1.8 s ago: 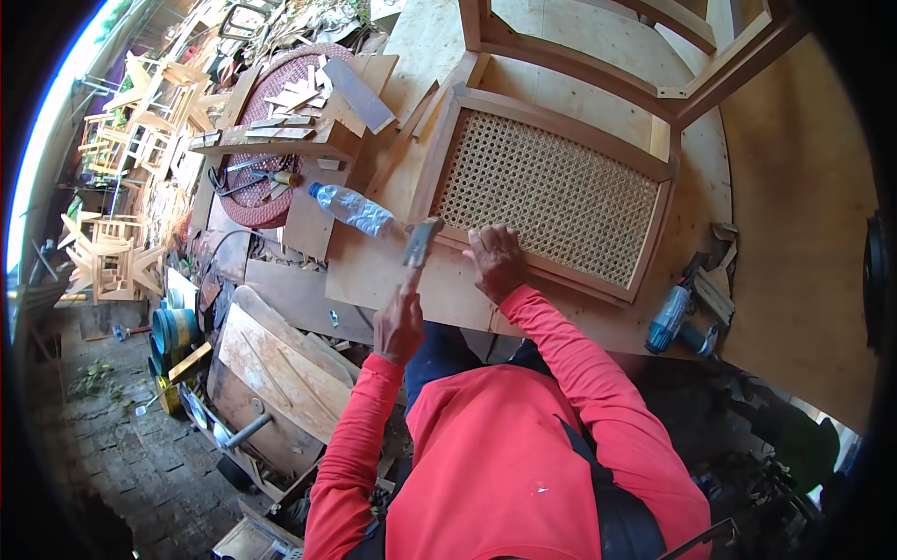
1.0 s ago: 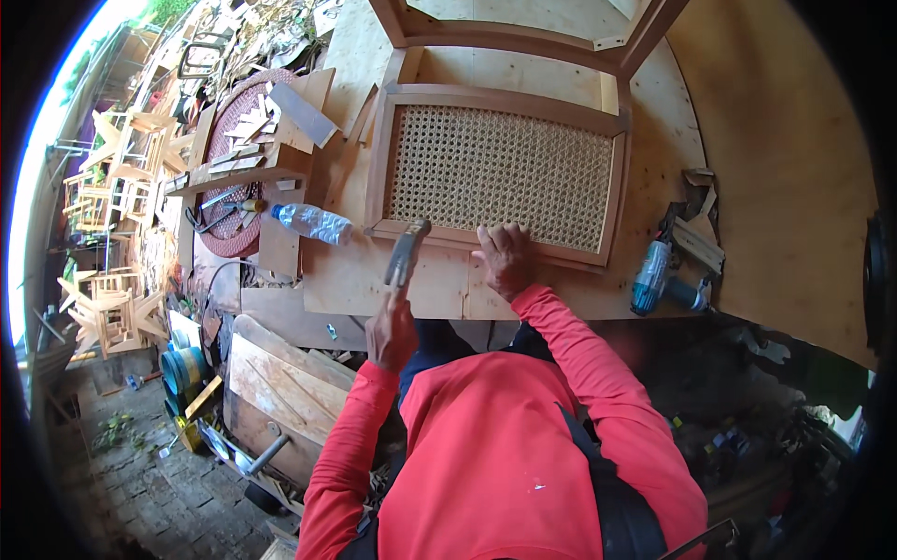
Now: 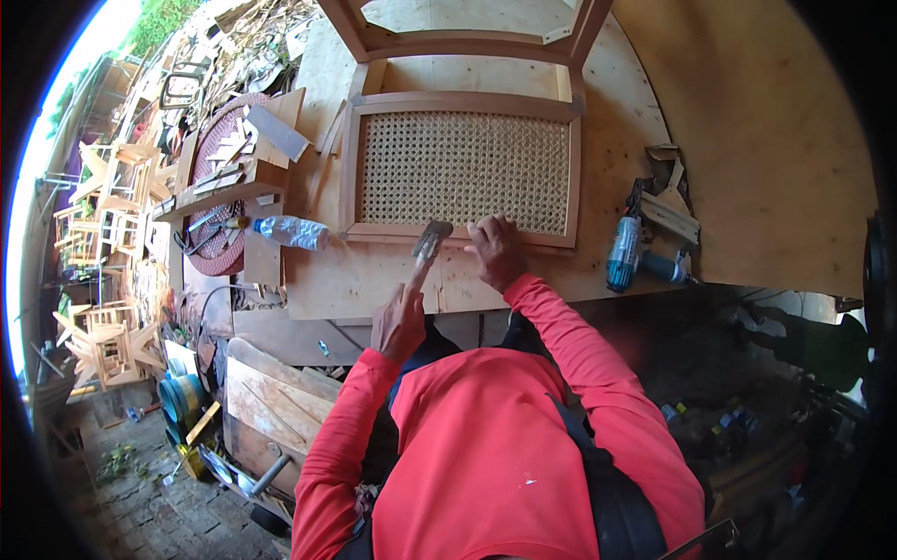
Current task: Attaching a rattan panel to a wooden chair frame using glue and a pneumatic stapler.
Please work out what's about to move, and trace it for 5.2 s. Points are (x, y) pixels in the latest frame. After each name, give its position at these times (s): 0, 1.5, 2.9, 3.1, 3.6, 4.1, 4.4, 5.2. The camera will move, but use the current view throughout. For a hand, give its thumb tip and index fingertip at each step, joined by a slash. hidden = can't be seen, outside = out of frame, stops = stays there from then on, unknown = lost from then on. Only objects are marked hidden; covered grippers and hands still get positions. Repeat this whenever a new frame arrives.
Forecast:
claw hammer: (421, 272) (445, 274) (471, 270) stops
left hand: (417, 300)/(420, 267) (439, 302)/(446, 271) (456, 299)/(468, 267) stops
right hand: (468, 247)/(470, 225) (521, 255)/(525, 231) (564, 204)/(587, 190) (555, 201)/(576, 181) (566, 190)/(575, 165) (563, 196)/(570, 170) (563, 190)/(570, 165) (559, 197)/(588, 173)

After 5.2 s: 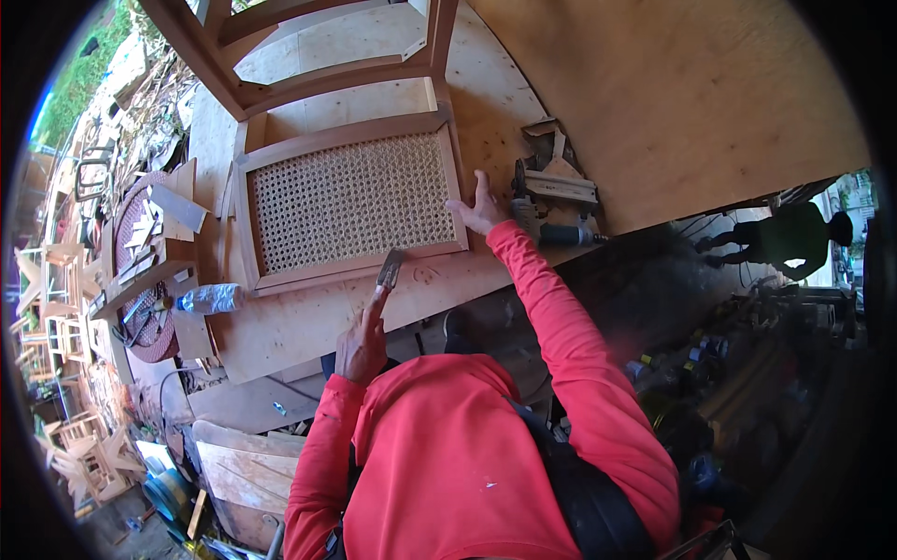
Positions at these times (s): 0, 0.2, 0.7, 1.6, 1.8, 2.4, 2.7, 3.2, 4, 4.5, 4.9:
claw hammer: (380, 295) (394, 296) (426, 282) (438, 198) (431, 199) (430, 168) (435, 206) (427, 218) (436, 261) (435, 237) (402, 144)
left hand: (378, 325)/(378, 292) (389, 324)/(391, 291) (413, 311)/(422, 277) (414, 234)/(428, 195) (406, 234)/(422, 197) (414, 202)/(426, 162) (408, 232)/(426, 195) (405, 248)/(423, 212) (410, 287)/(434, 252) (407, 270)/(422, 233) (388, 183)/(392, 142)
right hand: (447, 200)/(471, 170) (442, 200)/(477, 187) (439, 202)/(470, 210) (445, 212)/(465, 212) (445, 210)/(464, 210) (444, 212)/(460, 210) (446, 211)/(462, 210) (456, 176)/(467, 188) (436, 170)/(467, 161) stops

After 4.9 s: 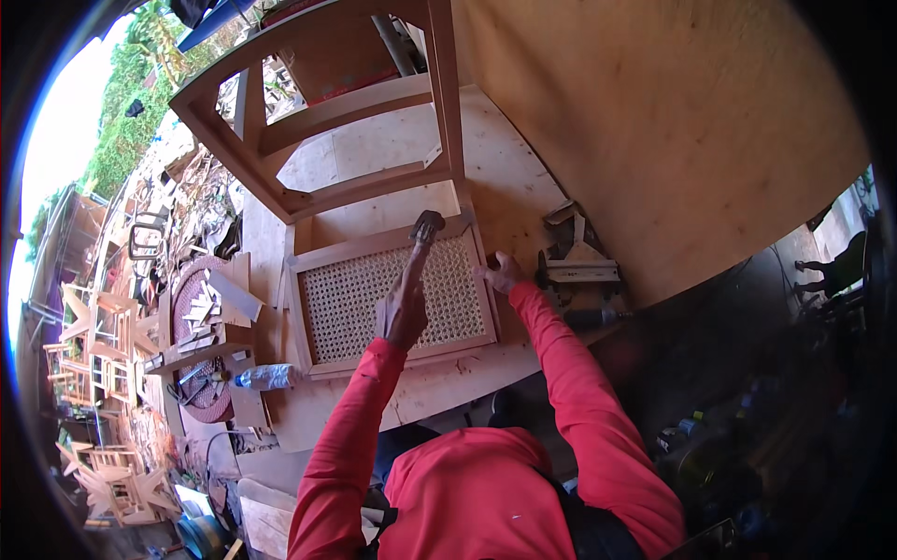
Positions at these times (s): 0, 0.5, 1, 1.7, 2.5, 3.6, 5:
claw hammer: (416, 262) (388, 359) (351, 430) (340, 409) stops
left hand: (415, 289)/(413, 253) (412, 382)/(388, 353) (365, 452)/(352, 436) (362, 257)/(361, 244) (395, 314)/(395, 294) (411, 351)/(403, 326) (328, 330)/(315, 336)
right hand: (463, 267)/(491, 252) (478, 261)/(496, 255) (472, 275)/(490, 255) (479, 280)/(483, 253) (480, 281)/(487, 247) (486, 282)/(495, 251) (346, 373)/(343, 367)

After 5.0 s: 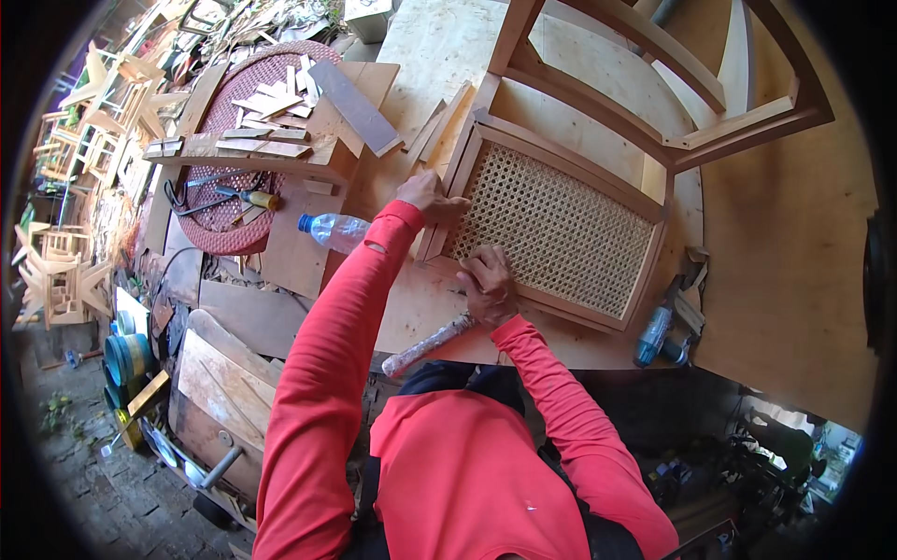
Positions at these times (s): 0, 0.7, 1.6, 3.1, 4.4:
left hand: (464, 212)/(436, 206) (463, 202)/(437, 191) (459, 201)/(436, 197) (466, 192)/(463, 155) (458, 160)/(453, 129)
right hand: (463, 274)/(466, 265) (461, 272)/(463, 263) (513, 157)/(518, 131) (520, 153)/(520, 146) (650, 345)/(660, 349)

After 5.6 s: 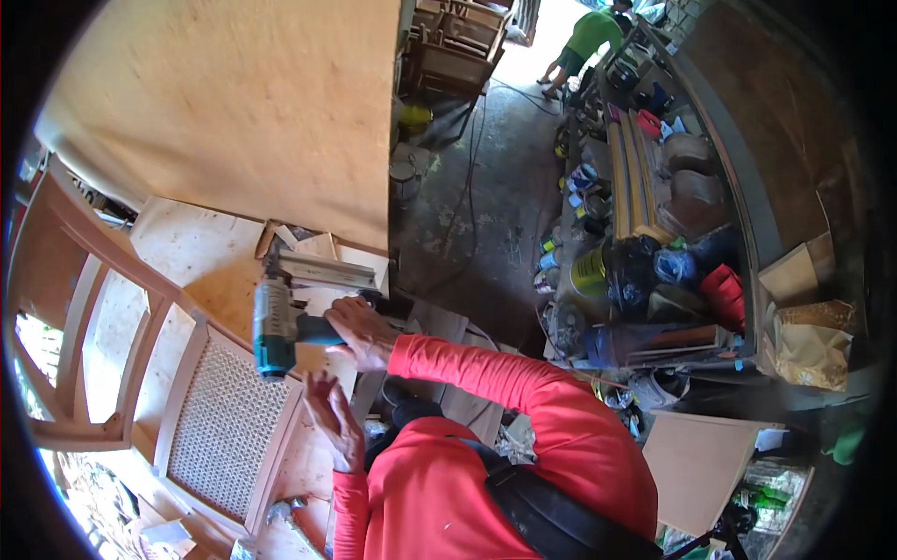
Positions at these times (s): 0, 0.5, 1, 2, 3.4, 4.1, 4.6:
teal and silver pneumatic stapler: (293, 316) (216, 440) outside outside (158, 535) (160, 537) (166, 547)
left hand: (335, 391)/(320, 371) (244, 442)/(233, 421) outside/(235, 559) outside/(200, 556) (185, 536)/(183, 539) (183, 537)/(183, 540) (188, 545)/(186, 547)
right hand: (331, 352)/(328, 321) (272, 456)/(248, 427) (228, 437)/(210, 428) (182, 448)/(158, 439) (201, 491)/(165, 454) (203, 492)/(168, 456) (216, 491)/(182, 478)

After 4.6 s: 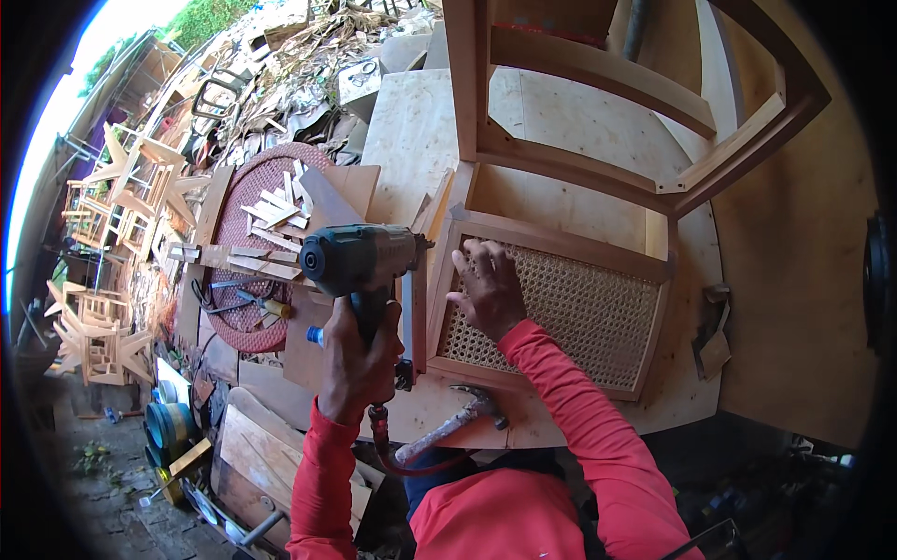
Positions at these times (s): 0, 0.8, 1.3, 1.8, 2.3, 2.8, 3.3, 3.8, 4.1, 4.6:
teal and silver pneumatic stapler: (367, 270) (403, 238) (415, 227) (409, 225) (409, 223) (416, 222) (423, 217) (418, 208) (418, 207) (430, 224)
left hand: (394, 310)/(379, 298) (415, 278)/(402, 260) (426, 270)/(410, 246) (424, 268)/(407, 244) (423, 265)/(404, 243) (429, 265)/(410, 244) (432, 259)/(410, 235) (430, 253)/(408, 219) (431, 253)/(408, 223) (436, 271)/(416, 241)
right hand: (452, 299)/(457, 252) (437, 319)/(443, 269) (434, 321)/(445, 282) (434, 320)/(444, 279) (433, 318)/(442, 278) (435, 321)/(444, 288) (431, 320)/(439, 288) (431, 318)/(438, 281) (492, 260)/(509, 228) (508, 244)/(510, 234)

